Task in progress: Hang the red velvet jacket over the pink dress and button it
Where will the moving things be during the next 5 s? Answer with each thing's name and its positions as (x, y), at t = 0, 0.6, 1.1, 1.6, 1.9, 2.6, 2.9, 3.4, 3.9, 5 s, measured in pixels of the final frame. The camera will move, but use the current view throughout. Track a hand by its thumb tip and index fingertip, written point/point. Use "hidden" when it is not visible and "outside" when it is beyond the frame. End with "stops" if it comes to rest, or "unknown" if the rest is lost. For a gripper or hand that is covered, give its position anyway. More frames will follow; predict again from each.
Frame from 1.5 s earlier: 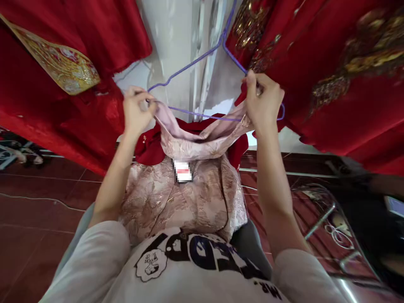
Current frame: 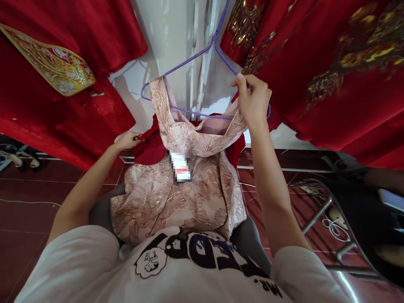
pink brocade dress: (188, 187) (188, 187) (190, 190) (188, 190) (183, 196) stops
red velvet jacket: (150, 146) (149, 106) (184, 110) (185, 107) (191, 104) (198, 107) (201, 112) (201, 116) (201, 121) (198, 108)
left hand: (144, 140)/(140, 141) (153, 34)/(150, 52) (196, 51)/(183, 82) (193, 64)/(179, 74) (199, 63)/(180, 76) (195, 70)/(191, 77) (192, 73)/(190, 71) (188, 83)/(198, 56) (188, 110)/(186, 100) (189, 123)/(193, 118)
right hand: (239, 74)/(230, 87) (234, 76)/(227, 87) (228, 69)/(229, 80) (226, 84)/(232, 73) (274, 91)/(271, 74) (256, 98)/(253, 92) (201, 98)/(206, 93) (200, 118)/(210, 115) (201, 94)/(210, 104) (194, 113)/(196, 109)

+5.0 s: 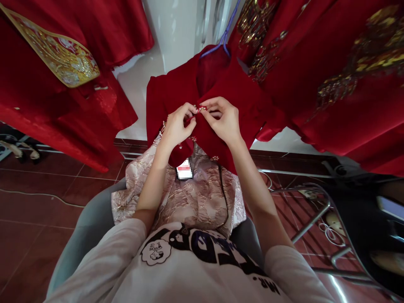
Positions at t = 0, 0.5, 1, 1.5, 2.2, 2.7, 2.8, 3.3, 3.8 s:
red velvet jacket: (203, 105) (204, 105) (203, 105) (205, 103) (204, 114) stops
left hand: (192, 120)/(198, 115) (198, 121)/(201, 120) (197, 121)/(201, 124) (205, 110)/(209, 112) (213, 140)/(202, 145) (202, 135)/(196, 136) (201, 139)/(198, 143) (195, 120)/(194, 127) (168, 121)/(170, 120)
right hand: (199, 110)/(201, 106) (198, 117)/(201, 111) (199, 121)/(201, 113) (205, 109)/(212, 95) (215, 136)/(220, 126) (200, 138)/(201, 129) (196, 139)/(201, 128) (200, 138)/(206, 134) (196, 140)/(193, 135)

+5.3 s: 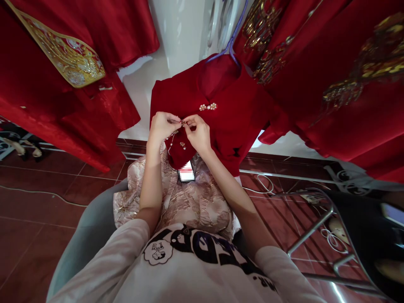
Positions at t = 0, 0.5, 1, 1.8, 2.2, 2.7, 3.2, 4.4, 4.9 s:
left hand: (179, 126)/(181, 121) (177, 126)/(178, 122) (191, 154)/(192, 154) (184, 145)/(182, 147) (180, 139)/(180, 139) (182, 137)/(184, 133) (187, 143)/(184, 143) (178, 148)/(177, 152) (175, 146)/(177, 152)
right hand: (186, 125)/(184, 123) (187, 127)/(186, 124) (199, 152)/(199, 145) (196, 154)/(200, 148) (193, 150)/(197, 144) (188, 147)/(190, 139) (190, 144)/(190, 137) (183, 148)/(186, 144) (184, 150)/(188, 148)

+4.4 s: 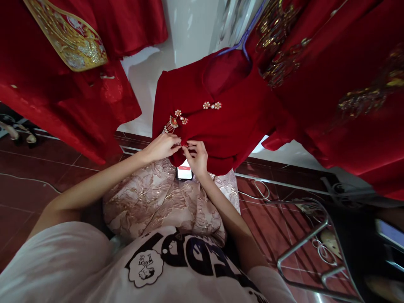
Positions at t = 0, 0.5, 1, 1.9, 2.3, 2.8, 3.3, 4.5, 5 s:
left hand: (178, 146)/(176, 150) (175, 143)/(177, 150) (180, 150)/(181, 150) (183, 148)/(183, 149) (182, 147)/(182, 149) (181, 148)/(181, 150) (182, 148)/(182, 150) (182, 151)/(185, 153) (181, 150)/(182, 145)
right hand: (183, 147)/(186, 143) (183, 149)/(188, 147) (188, 147)/(188, 147) (186, 150)/(186, 148) (187, 150)/(186, 149) (187, 149)/(187, 149) (186, 149)/(188, 149) (185, 152)/(192, 146) (192, 146)/(196, 146)

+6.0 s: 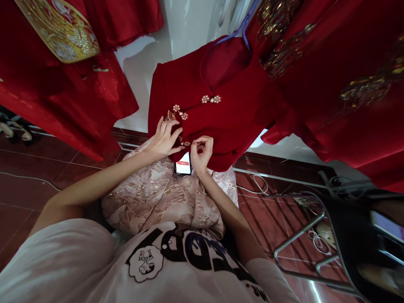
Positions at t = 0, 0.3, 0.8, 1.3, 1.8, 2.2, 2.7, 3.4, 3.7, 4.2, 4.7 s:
red velvet jacket: (211, 108) (212, 108) (212, 108) (211, 108) (213, 108) (217, 108) (217, 107) (220, 105) (221, 105) stops
left hand: (181, 146)/(183, 130) (181, 143)/(182, 146) (182, 141)/(179, 144) (181, 139)/(179, 140) (187, 114)/(190, 107) (186, 119)/(184, 116) (185, 115)/(178, 112) (183, 111)/(185, 112) (183, 110)/(184, 116) (210, 98)/(219, 90) (209, 104)/(213, 101)
right hand: (195, 142)/(195, 144) (195, 142)/(196, 143) (194, 143)/(194, 143) (188, 144)/(186, 140) (189, 145)/(187, 143) stops

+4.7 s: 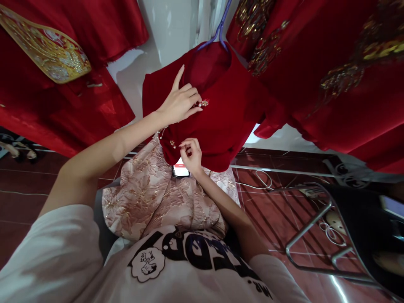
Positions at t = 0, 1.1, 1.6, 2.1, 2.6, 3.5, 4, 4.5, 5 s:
purple wire hanger: (218, 36) (218, 36) (222, 33) (221, 30) (223, 30) (222, 31) (228, 29) (224, 30) (216, 29)
pink brocade dress: (169, 194) (169, 194) (169, 194) (181, 183) (182, 183) (180, 183) (179, 185) (180, 188) (182, 187)
red velvet jacket: (205, 111) (214, 103) (207, 77) (210, 83) (146, 126) stops
right hand: (183, 147)/(180, 147) (180, 88)/(203, 76) (238, 93)/(246, 95) (246, 96)/(251, 98) (255, 81)/(252, 74) (278, 112)/(266, 105) (290, 130)/(302, 104) (378, 126)/(361, 104) (400, 134)/(368, 119)

